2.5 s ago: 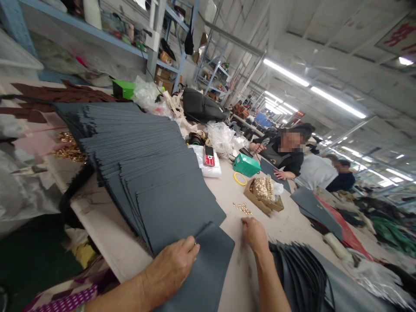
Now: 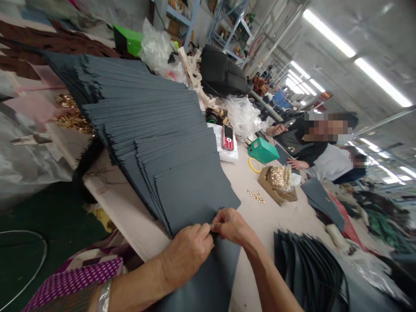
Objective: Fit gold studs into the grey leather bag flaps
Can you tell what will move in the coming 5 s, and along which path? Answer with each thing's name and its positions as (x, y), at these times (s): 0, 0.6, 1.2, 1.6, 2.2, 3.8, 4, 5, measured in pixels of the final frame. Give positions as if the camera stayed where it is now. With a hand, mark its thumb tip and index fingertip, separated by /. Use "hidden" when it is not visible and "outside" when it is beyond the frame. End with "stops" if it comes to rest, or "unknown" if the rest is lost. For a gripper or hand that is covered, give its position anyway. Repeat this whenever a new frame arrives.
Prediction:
grey leather bag flap: (208, 273) (224, 258) outside outside stops
grey leather bag flap: (194, 192) (194, 192) (194, 192) (194, 192) (194, 192) (195, 239) (193, 239) (206, 244)
gold stud: hidden (217, 236) outside hidden hidden hidden hidden hidden
right hand: (211, 227)/(212, 229) (232, 230)/(230, 220) outside unknown

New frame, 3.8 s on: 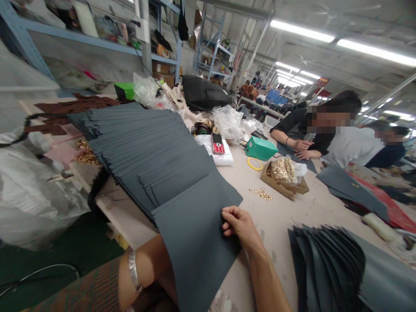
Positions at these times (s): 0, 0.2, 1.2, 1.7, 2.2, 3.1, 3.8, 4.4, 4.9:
grey leather bag flap: (198, 243) (197, 242) (213, 248) (230, 237) (225, 244) (215, 259) (205, 273) (222, 259) (220, 282)
gold stud: hidden hidden hidden hidden hidden hidden (210, 216) (233, 233) (236, 241)
right hand: (222, 211)/(222, 213) (222, 212)/(221, 214) (222, 215)/(223, 219) (259, 196)/(254, 193) (260, 192)/(257, 191) (216, 222)/(214, 223) (216, 222)/(217, 223) (218, 265)/(233, 233) unknown

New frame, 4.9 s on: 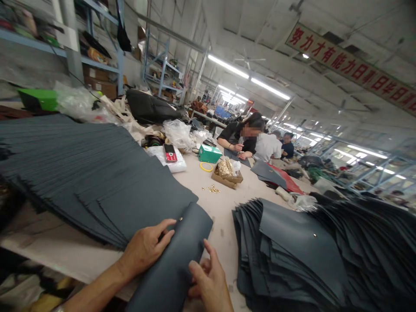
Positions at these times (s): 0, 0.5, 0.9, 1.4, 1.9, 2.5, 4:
grey leather bag flap: (174, 260) (242, 229) (300, 241) (269, 214) stops
grey leather bag flap: (143, 204) (143, 204) (143, 204) (143, 204) (143, 204) (143, 204) (158, 218)
gold stud: (181, 219) (232, 192) (292, 217) stops
left hand: (174, 230)/(178, 223) (173, 231)/(177, 223) (167, 230)/(175, 217) (162, 250)/(166, 215) (148, 257)/(160, 220) (154, 240)/(158, 244) (104, 251)/(106, 248)

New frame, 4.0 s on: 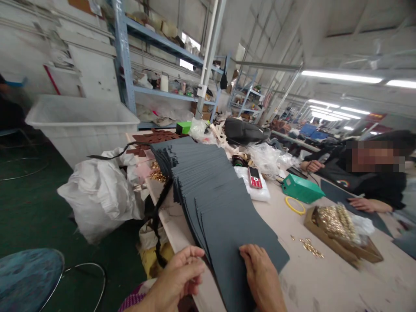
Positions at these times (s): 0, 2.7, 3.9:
grey leather bag flap: (240, 247) (274, 297) (266, 303)
left hand: (206, 262)/(203, 255) (257, 279)/(261, 265) (256, 290)/(261, 276)

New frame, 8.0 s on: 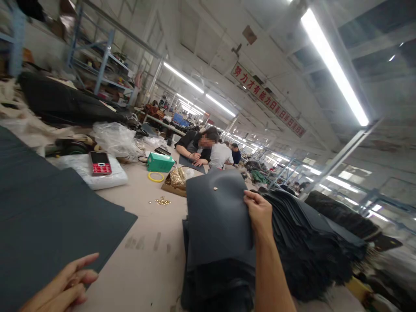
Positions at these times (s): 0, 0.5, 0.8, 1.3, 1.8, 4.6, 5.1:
grey leather bag flap: (218, 217) (230, 231) (205, 214) stops
grey leather bag flap: (65, 243) (65, 243) (65, 243) (65, 243) (65, 243) (66, 279) (87, 276)
handful of gold studs: hidden (67, 291) (60, 296) outside outside hidden hidden
right hand: (243, 198)/(243, 193) (230, 213)/(233, 205) (205, 222)/(209, 211) (73, 300)/(61, 295) (28, 281)/(26, 287) (78, 247)/(84, 256) (139, 210)/(136, 210)

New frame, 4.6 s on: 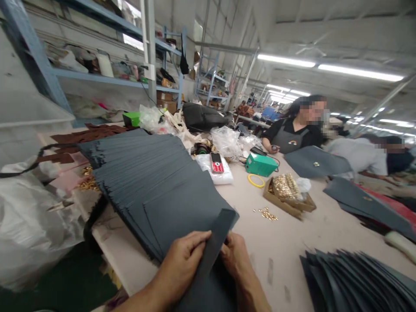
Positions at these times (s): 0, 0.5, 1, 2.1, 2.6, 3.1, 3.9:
grey leather bag flap: (208, 264) (217, 266) (219, 257) (214, 263) (213, 260) (215, 276) (342, 266)
left hand: (209, 240)/(218, 237) (195, 254)/(212, 242) (194, 253)/(209, 247) unknown
right hand: (212, 236)/(215, 246) (250, 216)/(246, 214) (258, 210)/(255, 212) (207, 241)/(202, 239) (206, 241)/(206, 242) (207, 237)/(215, 230) outside

